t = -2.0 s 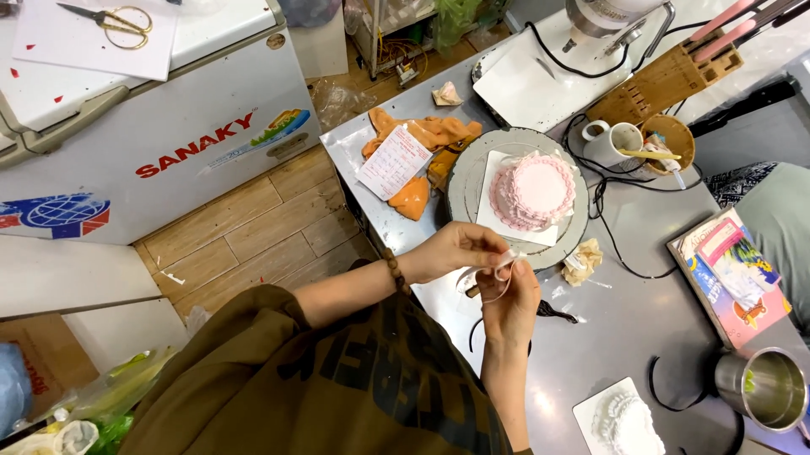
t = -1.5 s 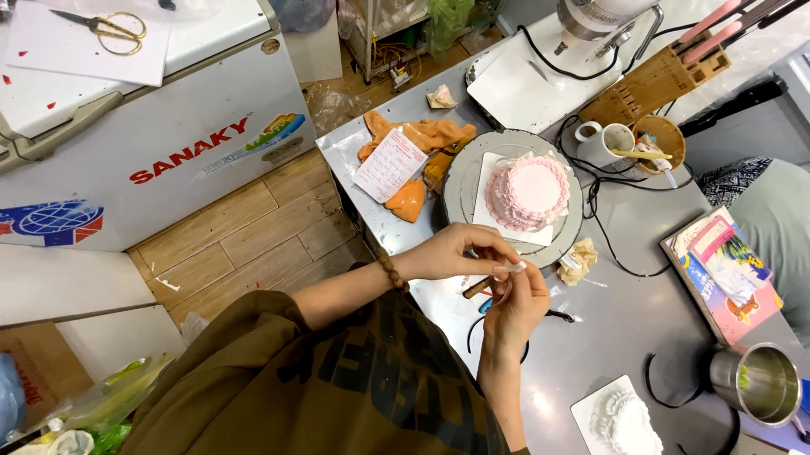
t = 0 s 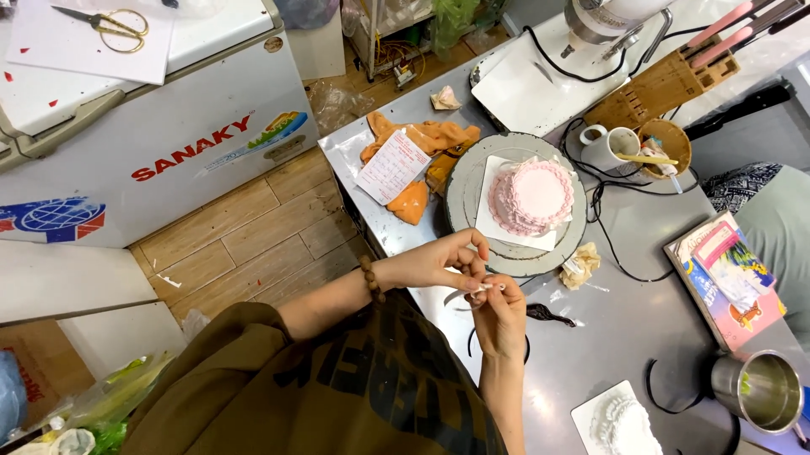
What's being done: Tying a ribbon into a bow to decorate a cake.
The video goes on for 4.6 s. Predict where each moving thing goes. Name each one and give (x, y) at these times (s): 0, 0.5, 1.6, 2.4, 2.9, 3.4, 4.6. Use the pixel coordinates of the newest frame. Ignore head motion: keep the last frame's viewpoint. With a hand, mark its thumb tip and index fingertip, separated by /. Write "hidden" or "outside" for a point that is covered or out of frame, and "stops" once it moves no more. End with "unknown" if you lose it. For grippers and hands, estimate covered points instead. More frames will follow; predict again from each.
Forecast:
white ribbon: (486, 287) (489, 282) (508, 287) (506, 285) (513, 288) (518, 291) (496, 284)
left hand: (474, 290)/(482, 263) (481, 287)/(481, 261) (490, 270)/(493, 255) (487, 284)/(493, 264) (485, 300)/(505, 266) (500, 287)/(519, 274) (493, 271)/(504, 278)
right hand: (495, 287)/(488, 284) (493, 286)/(507, 285) (520, 292)/(527, 296) (532, 290)/(540, 279) (530, 294)/(530, 300) (530, 299)/(532, 308) (511, 296)/(515, 289)

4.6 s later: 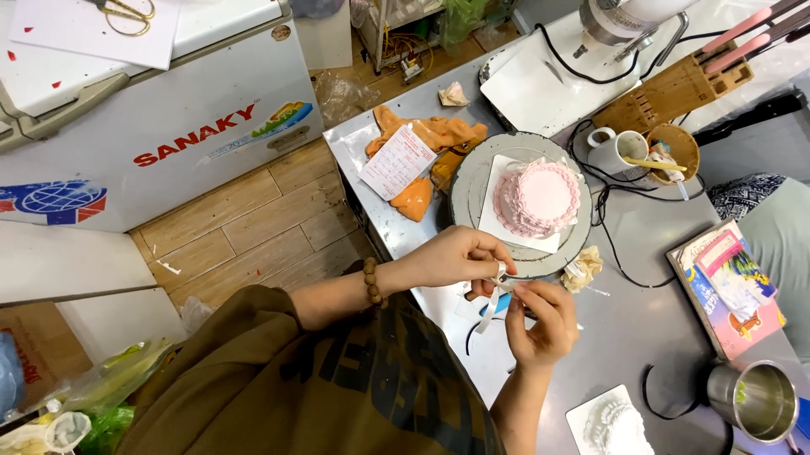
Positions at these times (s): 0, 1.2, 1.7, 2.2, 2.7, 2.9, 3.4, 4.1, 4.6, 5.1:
white ribbon: (501, 283) (512, 276) (515, 279) (514, 288) (518, 292) (515, 290) (520, 288) (518, 290) (511, 280) (509, 281)
left hand: (499, 270)/(509, 277) (502, 268)/(504, 251) (502, 275)/(503, 265) (495, 272)/(504, 260) (503, 299)/(501, 254) (502, 290)/(492, 256) (495, 280)/(517, 253) (508, 275)/(515, 266) (502, 268)/(497, 259) (498, 266)/(486, 252)
right hand: (516, 296)/(521, 289) (523, 283)/(535, 278) (521, 280)/(528, 284) (537, 300)/(558, 299) (540, 291)/(557, 304) (538, 293)/(555, 306) (544, 291)/(564, 304) (534, 285)/(551, 299) (524, 278)/(555, 296) (525, 276)/(548, 307)

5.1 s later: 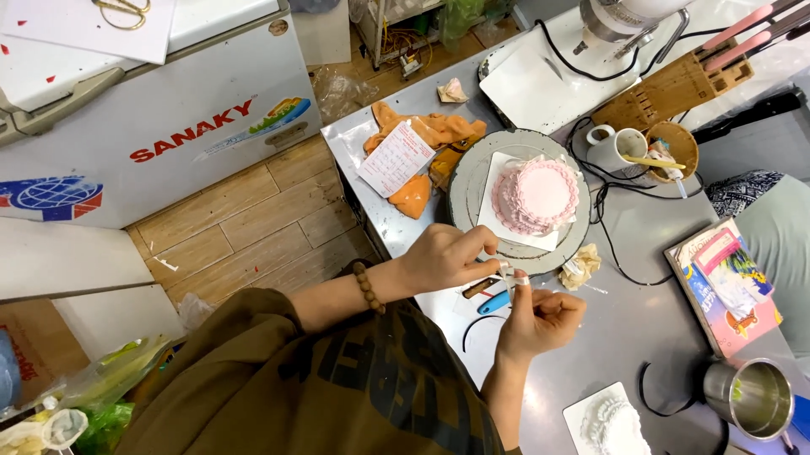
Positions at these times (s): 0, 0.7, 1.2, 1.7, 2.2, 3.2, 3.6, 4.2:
left hand: (498, 263)/(485, 249) (489, 260)/(491, 252) (490, 258)/(482, 250) (487, 257)/(496, 230) (494, 272)/(502, 241) (491, 265)/(498, 249) (489, 253)/(483, 236) (499, 271)/(491, 270)
right hand: (525, 273)/(547, 304) (526, 277)/(539, 303) (518, 280)/(537, 306) (506, 292)/(518, 266) (502, 277)/(507, 276) (501, 284)/(510, 279) (517, 278)/(520, 276) (508, 274)/(516, 276)

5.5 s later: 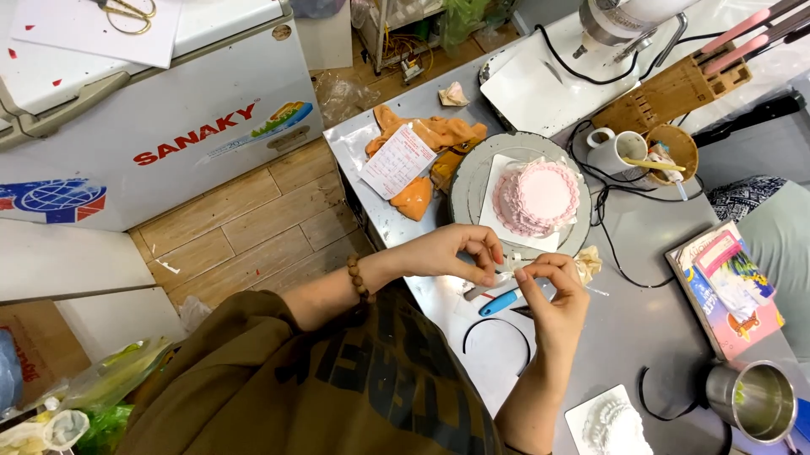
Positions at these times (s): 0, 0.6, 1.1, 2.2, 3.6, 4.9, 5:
white ribbon: (508, 265) (508, 265) (507, 266) (508, 273) (479, 257) (301, 157) (288, 152)
left hand: (489, 285)/(496, 272) (489, 281)/(495, 270) (495, 260)/(497, 251) (492, 261)/(487, 253) (465, 257)/(475, 237) (303, 181)/(308, 162) (295, 169)/(300, 155)
right hand: (519, 277)/(523, 275) (521, 274)/(531, 255) (521, 264)/(523, 259) (525, 279)/(538, 302) (477, 270)/(483, 267) (304, 159)/(308, 149) (284, 143)/(288, 133)

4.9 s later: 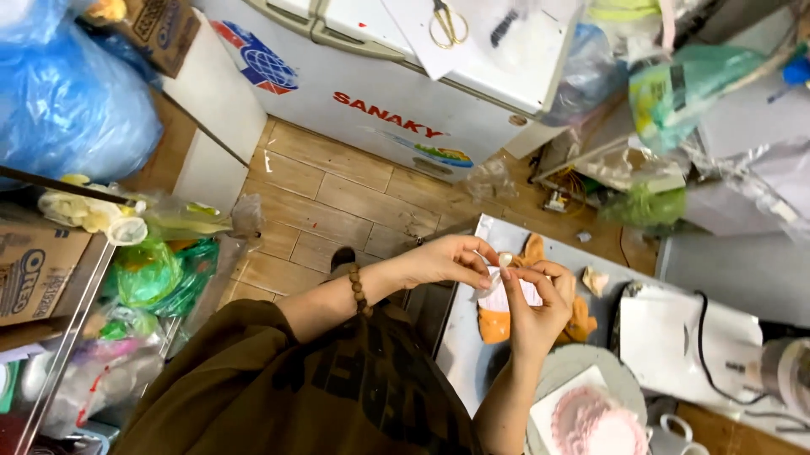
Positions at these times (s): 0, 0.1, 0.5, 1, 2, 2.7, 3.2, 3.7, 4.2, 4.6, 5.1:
white ribbon: (500, 267) (495, 253) (485, 131) (454, 21) outside outside outside outside outside outside (453, 47)
gold-handled scissors: (443, 15) (443, 15) (443, 15) (443, 15) (466, 30) outside outside outside (413, 23) (567, 75) (567, 75)
left hand: (485, 284)/(496, 267) (487, 268)/(495, 256) (474, 151)/(475, 152) (440, 37)/(447, 37) outside outside outside outside outside (434, 1)/outside (442, 32)/(441, 25)
right hand: (503, 273)/(514, 272) (501, 249)/(512, 248) (492, 133)/(502, 133) (463, 26)/(464, 31) (460, 68)/(464, 64) outside/(455, 38) outside/(455, 29) (476, 6)/(464, 50) (418, 92)/(427, 66) (455, 12)/(444, 17) (455, 58)/(451, 58)

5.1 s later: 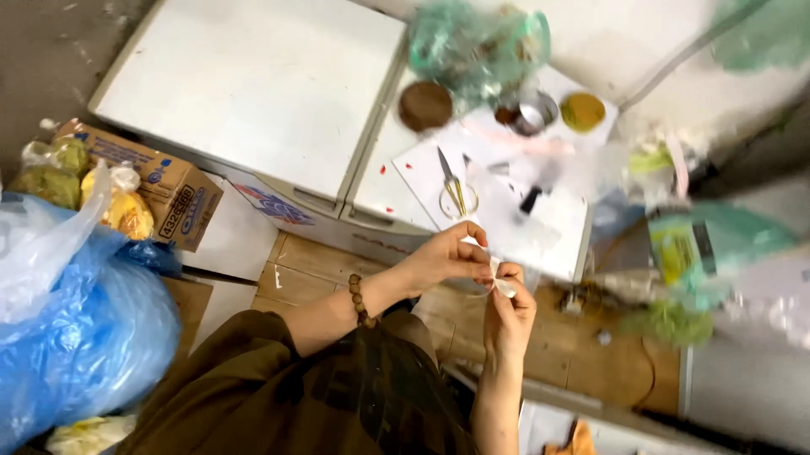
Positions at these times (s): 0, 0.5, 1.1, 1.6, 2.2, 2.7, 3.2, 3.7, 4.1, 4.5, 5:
white ribbon: (495, 279) (507, 408) outside outside outside outside outside outside outside outside outside
left hand: (485, 270)/(482, 250) (500, 391)/(522, 381) outside outside outside outside outside outside outside outside outside
right hand: (496, 289)/(490, 286) (503, 418)/(504, 410) outside outside outside outside outside outside outside outside outside

